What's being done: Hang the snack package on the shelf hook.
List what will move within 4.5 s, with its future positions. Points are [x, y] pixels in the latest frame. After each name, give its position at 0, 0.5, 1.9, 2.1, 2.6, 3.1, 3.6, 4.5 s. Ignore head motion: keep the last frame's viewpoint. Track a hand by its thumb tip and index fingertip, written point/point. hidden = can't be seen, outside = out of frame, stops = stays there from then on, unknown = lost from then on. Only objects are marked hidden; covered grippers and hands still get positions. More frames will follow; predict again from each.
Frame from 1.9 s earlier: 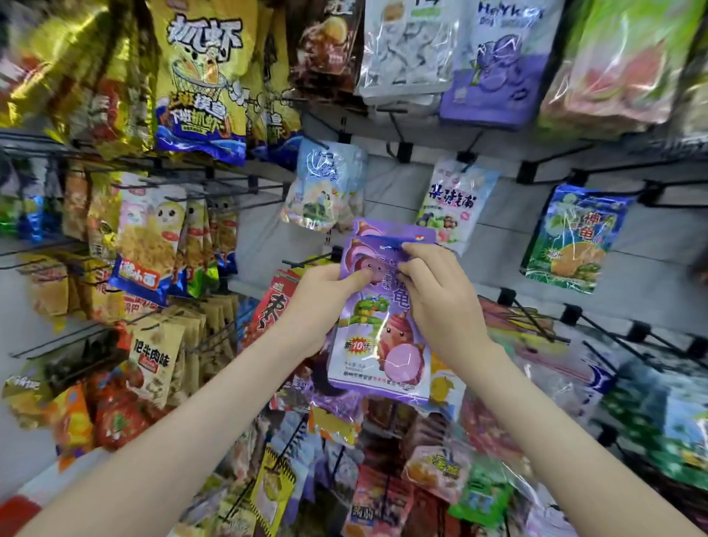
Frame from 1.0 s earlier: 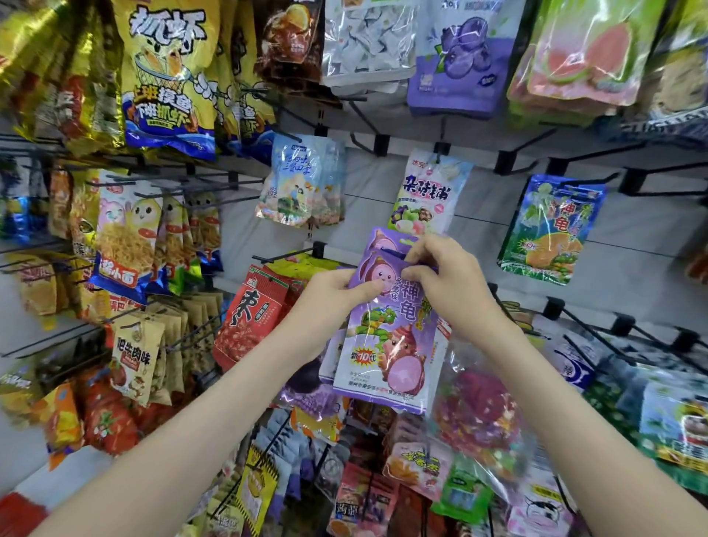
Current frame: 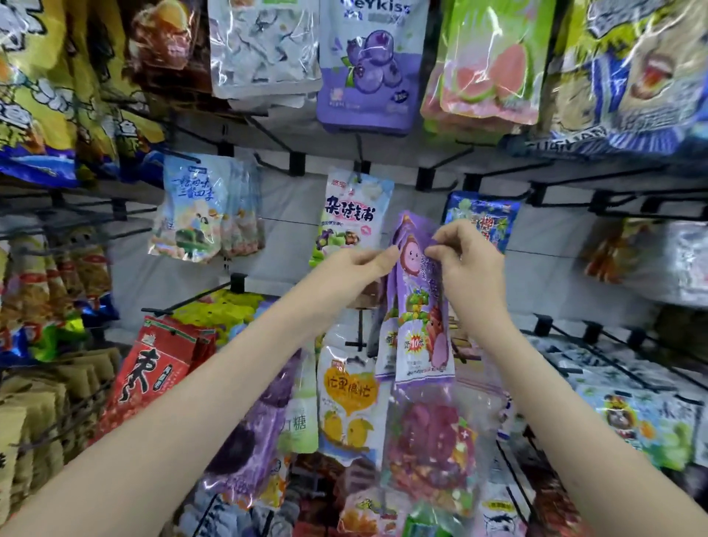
purple cartoon snack packet: [424, 308] [367, 286] [479, 242] [480, 242] [487, 243] [491, 248] [462, 243] [427, 201]
blue-green snack packet bunched with a purple one: hidden hidden [389, 264] [392, 268] [386, 274] [393, 271] [381, 277] [381, 286]
left hand: [400, 249]/[406, 261] [372, 255]/[380, 266] [360, 209]/[346, 236] [367, 211]/[352, 235] [363, 218]/[348, 243] [370, 219]/[357, 242] [358, 226]/[339, 246] [358, 238]/[343, 260]
right hand: [433, 248]/[433, 245] [407, 240]/[406, 236] [535, 190]/[532, 186] [534, 188]/[526, 185] [537, 184]/[523, 183] [534, 181]/[520, 183] [500, 201]/[490, 192] [417, 249]/[420, 249]

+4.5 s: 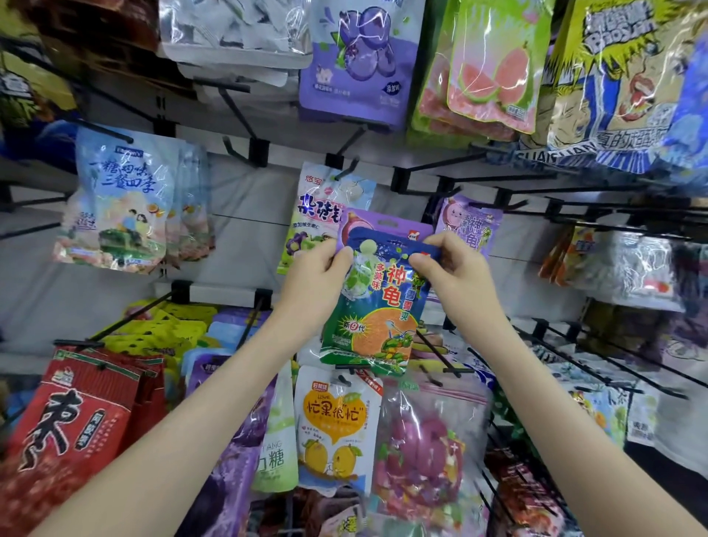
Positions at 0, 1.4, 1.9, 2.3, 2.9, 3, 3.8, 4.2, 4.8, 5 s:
blue-green snack packet bunched with a purple one: [376, 299] [431, 282] [498, 259] [498, 254] [504, 263] [510, 265] [460, 250] [466, 248] [465, 321] hidden
left hand: [348, 245]/[334, 271] [429, 218]/[404, 247] [489, 192]/[474, 228] [482, 197]/[465, 231] [496, 195]/[478, 222] [500, 192]/[480, 225] [453, 236]/[418, 219] [451, 246]/[419, 206] [433, 493]/[427, 455] outside
right hand: [412, 257]/[418, 258] [458, 215]/[454, 221] [542, 194]/[533, 195] [531, 189]/[521, 195] [529, 193]/[522, 199] [530, 194]/[521, 198] [479, 210]/[502, 198] [470, 228]/[499, 212] [468, 476]/[449, 458] outside

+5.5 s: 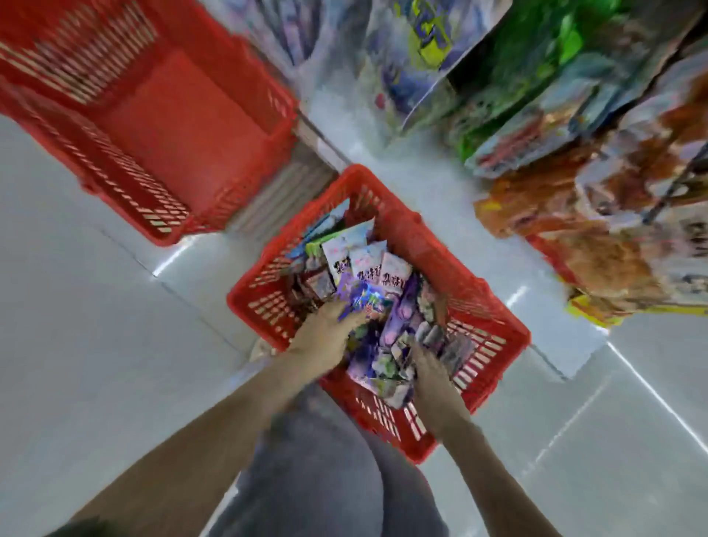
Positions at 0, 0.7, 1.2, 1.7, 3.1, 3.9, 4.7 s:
left hand: [345, 333]/[358, 308] [370, 270]/[359, 270] unknown
right hand: [419, 383]/[412, 336] [391, 288]/[398, 278] unknown

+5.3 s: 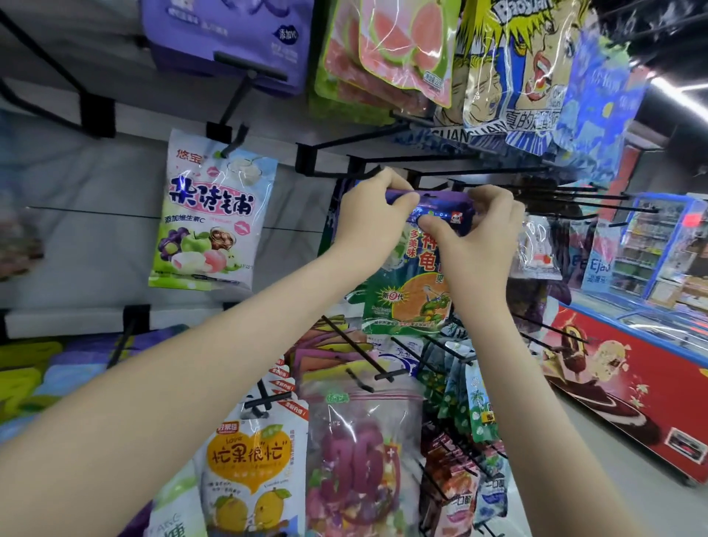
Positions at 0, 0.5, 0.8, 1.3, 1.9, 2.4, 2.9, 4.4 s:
blue-green snack packet: [414, 269] [415, 278] [402, 256] [418, 248] [442, 249] [427, 213] hidden hidden
purple cartoon snack packet: [434, 199] [373, 271] [335, 272] [348, 268] [396, 262] [406, 268] [428, 254] [388, 253]
left hand: [413, 189]/[410, 195] [401, 203]/[400, 210] [349, 184]/[352, 195] [358, 167]/[365, 182] [420, 146]/[424, 160] [421, 191]/[416, 203] [430, 178]/[434, 185] [358, 467]/[345, 420]
right hand: [420, 219]/[468, 193] [420, 210]/[417, 202] [432, 188]/[432, 179] [451, 170]/[436, 167] [448, 179]/[437, 175] [444, 190]/[442, 190] [445, 187]/[460, 190] [397, 444]/[390, 404]

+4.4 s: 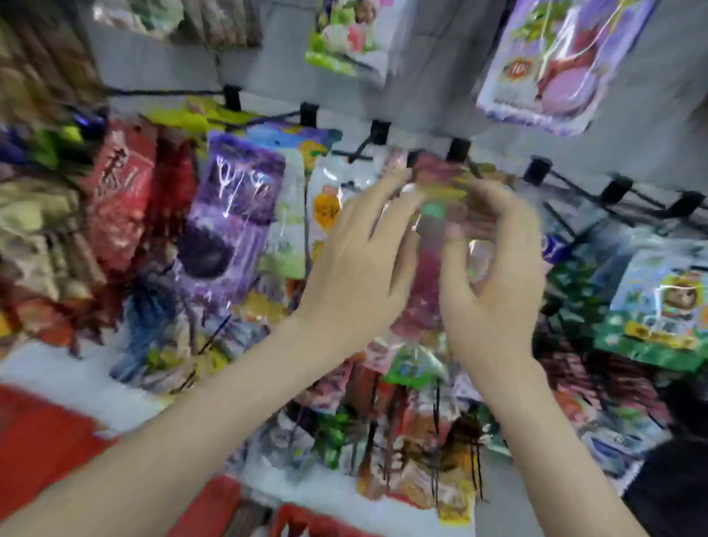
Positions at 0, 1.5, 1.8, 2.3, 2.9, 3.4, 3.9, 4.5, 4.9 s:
pastel fruit candy packet: hidden outside outside [168, 472] [41, 180] outside outside outside outside
pastel fruit candy packet: hidden outside outside [81, 480] outside outside outside outside outside
pastel fruit candy packet: hidden outside outside [105, 412] outside outside outside outside outside
left hand: [405, 230]/[414, 192] outside outside [97, 426]/[75, 439] outside outside outside outside outside
right hand: [454, 227]/[464, 186] outside outside [172, 434]/[153, 414] [43, 106]/[70, 111] outside outside outside outside

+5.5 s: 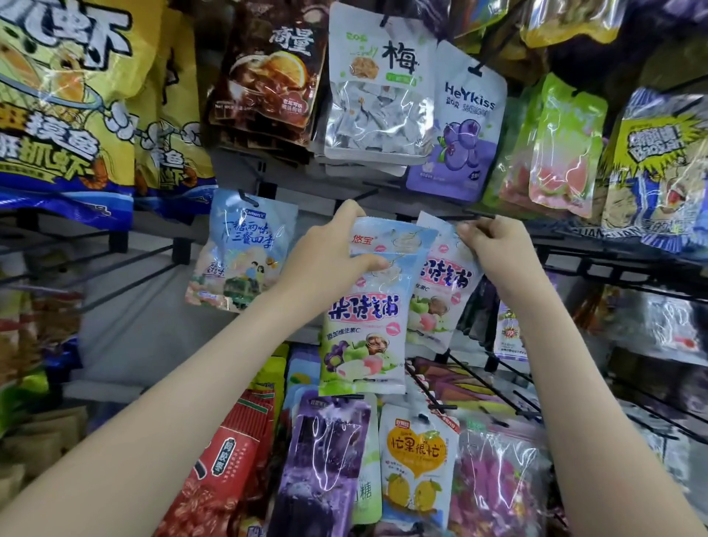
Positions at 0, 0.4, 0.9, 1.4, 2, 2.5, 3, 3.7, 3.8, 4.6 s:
pastel fruit candy packet: [442, 283] [459, 276] [468, 282] [468, 271] [473, 281] [460, 263] [403, 228] [403, 228] [403, 228] hidden
pastel fruit candy packet: [367, 321] [381, 321] [381, 330] [380, 331] [395, 331] [401, 322] [388, 324] [421, 333] [423, 331] [441, 297]
pastel fruit candy packet: [393, 240] [411, 243] [420, 262] hidden hidden hidden [404, 254] [417, 248] [418, 244] [366, 290]
left hand: [391, 254]/[366, 229] [408, 259]/[384, 231] [416, 264]/[433, 201] [407, 259]/[450, 204] [391, 283]/[454, 252] [413, 267]/[453, 225] [403, 263]/[387, 246] [417, 253]/[398, 246] [414, 248]/[398, 251] [343, 231]/[337, 245]
right hand: [457, 222]/[453, 233] [465, 222]/[460, 227] [456, 223]/[454, 239] [459, 223]/[452, 234] [460, 239]/[456, 262] [462, 224]/[452, 237] [449, 235]/[456, 231] [408, 275]/[420, 260] [416, 276]/[423, 260] [447, 243]/[461, 243]

